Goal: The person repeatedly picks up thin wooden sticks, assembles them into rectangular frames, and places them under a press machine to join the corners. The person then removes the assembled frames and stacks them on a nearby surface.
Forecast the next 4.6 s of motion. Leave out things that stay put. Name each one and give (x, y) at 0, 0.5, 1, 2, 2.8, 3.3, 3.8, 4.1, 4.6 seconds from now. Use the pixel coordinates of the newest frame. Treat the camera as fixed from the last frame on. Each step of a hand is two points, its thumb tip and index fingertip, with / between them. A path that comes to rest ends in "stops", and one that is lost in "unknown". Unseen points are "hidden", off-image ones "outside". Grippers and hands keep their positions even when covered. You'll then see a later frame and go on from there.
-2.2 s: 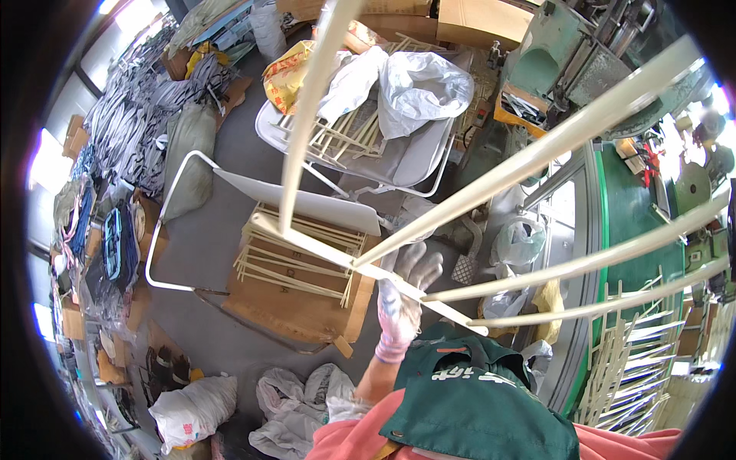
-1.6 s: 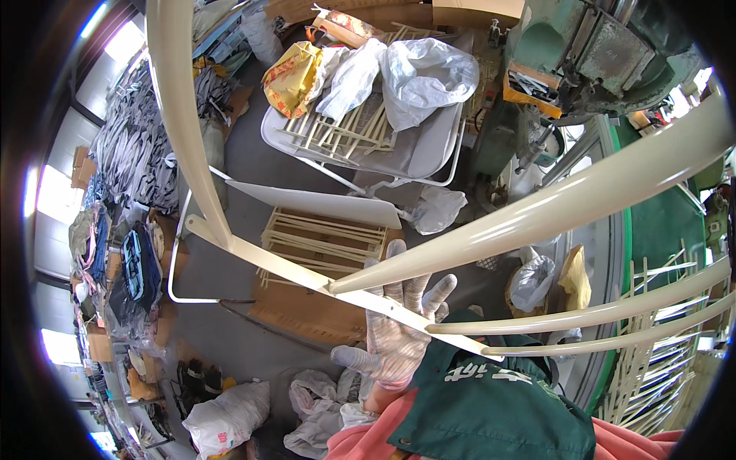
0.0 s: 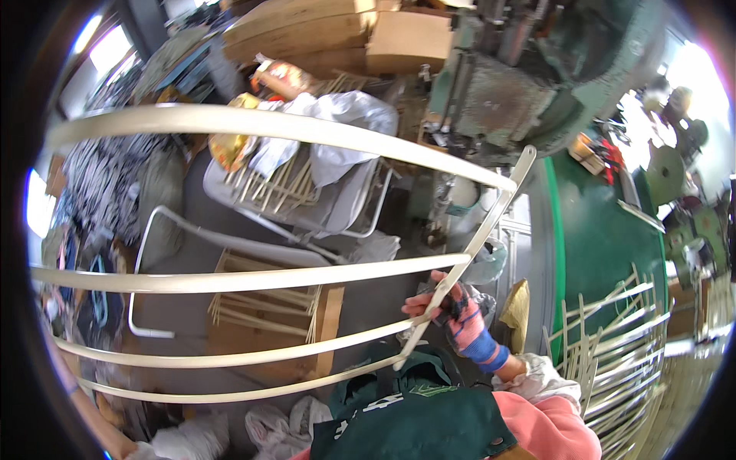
cream four-rod folding frame: (276, 279) (226, 357) (209, 343) (289, 317) (290, 323) (225, 330) (233, 328) (276, 326) (276, 326)
right hand: (438, 311)/(435, 279) (379, 334)/(360, 309) (341, 272)/(334, 270) (279, 298)/(289, 296) (398, 305)/(402, 300) (341, 365)/(341, 367) (331, 361)/(333, 364) (332, 367)/(334, 370) (393, 323)/(388, 322)

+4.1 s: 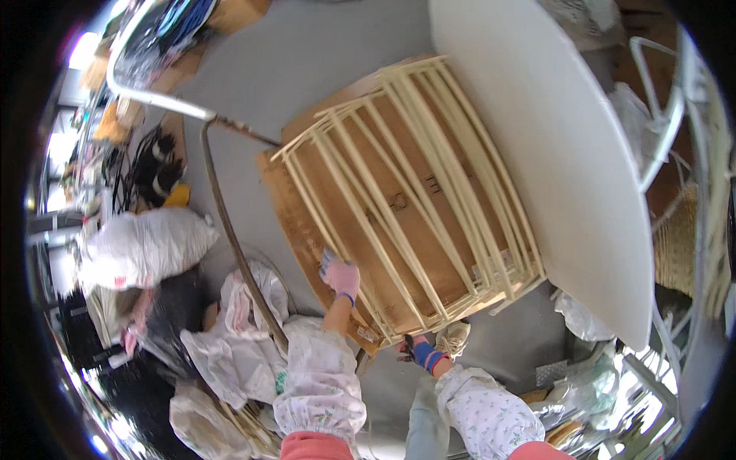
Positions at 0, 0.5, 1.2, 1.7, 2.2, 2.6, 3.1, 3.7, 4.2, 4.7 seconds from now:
left hand: (348, 263)/(328, 254) (524, 409)/(529, 398) outside outside outside unknown
right hand: (404, 336)/(403, 342) (533, 419)/(532, 414) outside outside unknown

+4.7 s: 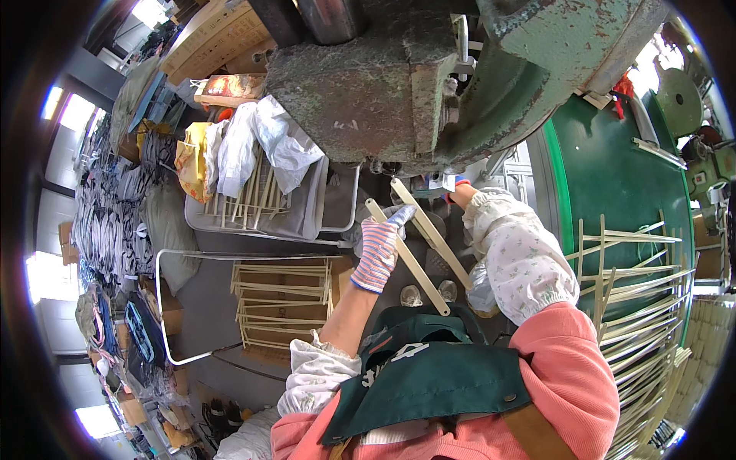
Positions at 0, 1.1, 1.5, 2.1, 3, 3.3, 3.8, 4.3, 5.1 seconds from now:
cream two-rod frame: (408, 262) (304, 331) (306, 373) (358, 308) (371, 243) (367, 239) (360, 239) (368, 216) (355, 209)
cream two-rod frame: (435, 233) (434, 228) (427, 228) (427, 228) (432, 218) (430, 218) (448, 229) (441, 212) (438, 212)
left hand: (406, 213)/(408, 212) (204, 324)/(225, 306) (174, 439)/(179, 443) (324, 320)/(345, 328) (390, 203)/(399, 208) (394, 200)/(399, 213) (396, 202)/(391, 217) (360, 220)/(361, 234) (354, 216)/(349, 227)
right hand: (431, 182)/(424, 181) (418, 190)/(413, 175) (391, 254)/(393, 261) (351, 361)/(356, 351) (440, 213)/(421, 171) (441, 213)/(416, 174) (439, 219)/(414, 182) (453, 218)/(447, 220) (444, 218)/(442, 223)

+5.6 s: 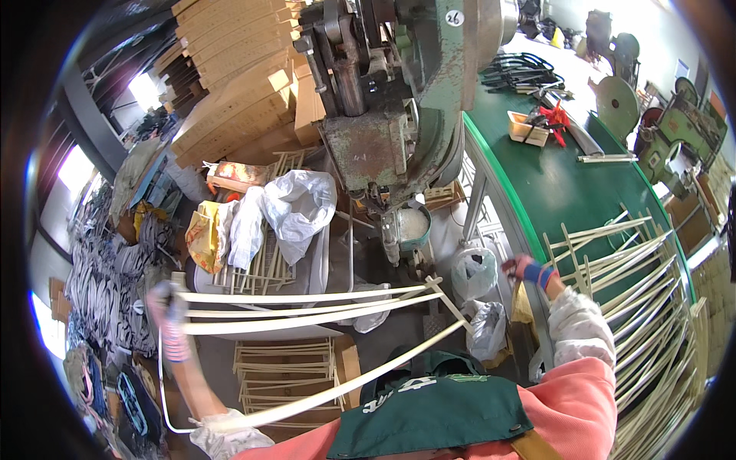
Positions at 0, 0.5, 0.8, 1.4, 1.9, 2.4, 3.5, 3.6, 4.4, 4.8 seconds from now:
cream two-rod frame: (322, 351) (389, 350) (384, 366) (397, 286) (389, 283) (392, 298) (392, 287) (391, 287) (369, 282) (368, 283)
cream two-rod frame: (316, 305) (391, 323) (438, 308) (421, 253) (426, 262) (427, 267) (432, 284) (432, 284) (422, 275) (428, 285)
left hand: (179, 290)/(179, 298) (319, 405)/(318, 408) (413, 343)/(420, 334) (398, 235)/(398, 240) (397, 234)/(395, 242) (396, 253)/(398, 260) (384, 243)/(385, 234) (385, 244)/(384, 233) (386, 240)/(390, 240) (389, 238)/(393, 231)
right hand: (503, 275)/(496, 262) (501, 268)/(489, 264) (444, 306)/(433, 298) (409, 239)/(402, 232) (420, 227)/(420, 227) (418, 237)/(416, 238) (404, 248)/(401, 250) (404, 248)/(401, 250) (399, 236)/(392, 240) (401, 251)/(403, 238)

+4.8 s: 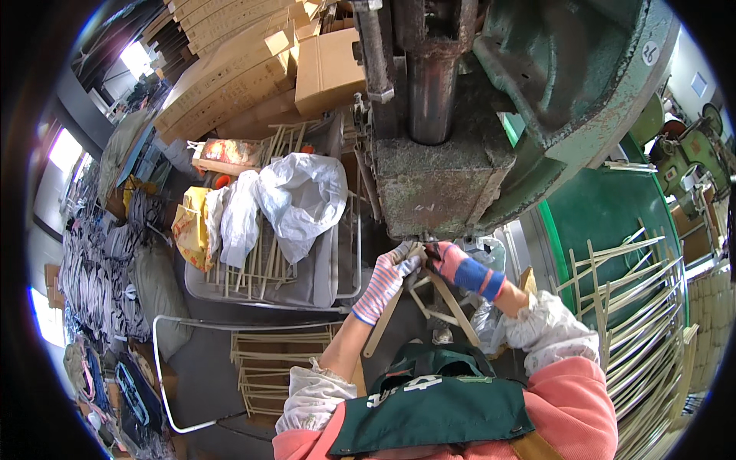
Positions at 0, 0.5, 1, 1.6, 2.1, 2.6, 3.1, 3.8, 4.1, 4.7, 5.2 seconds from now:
cream two-rod frame: (389, 305) (389, 288) (385, 287) (367, 323) (400, 444) (295, 423) (282, 413) (290, 392) stops
cream two-rod frame: (451, 301) (454, 270) (457, 271) (466, 310) (400, 399) (303, 397) (283, 396) (289, 375) stops
left hand: (417, 257)/(421, 248) (379, 303)/(383, 316) (375, 301)/(376, 316) (345, 346)/(326, 331) (426, 415)/(381, 411) (309, 378)/(307, 386) (298, 398)/(298, 400) (307, 401)/(305, 394) (356, 390)/(358, 384) (554, 326)/(558, 317) (561, 316)/(564, 308)
right hand: (425, 265)/(427, 249) (467, 275)/(462, 272) (469, 270)/(464, 269) (491, 319)/(492, 300) (467, 425)/(454, 379) (393, 410)/(391, 390) (366, 417)/(366, 413) (361, 415)/(360, 416) (488, 352)/(493, 345) (608, 301)/(609, 299) (591, 320)/(594, 321)

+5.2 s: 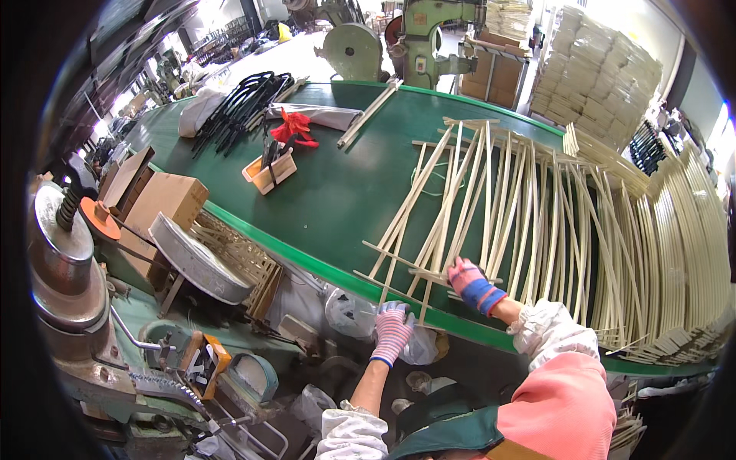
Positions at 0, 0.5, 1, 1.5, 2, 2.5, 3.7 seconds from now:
cream two-rod frame: (460, 207) (456, 163) (535, 133) (474, 285) (308, 403) (285, 425) outside
cream two-rod frame: (471, 207) (472, 164) (535, 88) (439, 210) (298, 386) (278, 414) (278, 422)
left hand: (413, 316)/(408, 308) (422, 302)/(410, 280) (498, 207)/(457, 167) (449, 278)/(393, 246) (316, 400)/(286, 386) (247, 418)/(249, 414) outside/(271, 453)
right hand: (449, 280)/(453, 275) (468, 169)/(463, 165) (582, 188)/(599, 179) (596, 179)/(611, 154) (313, 385)/(312, 380) (276, 411)/(274, 412) (261, 362)/(260, 366)

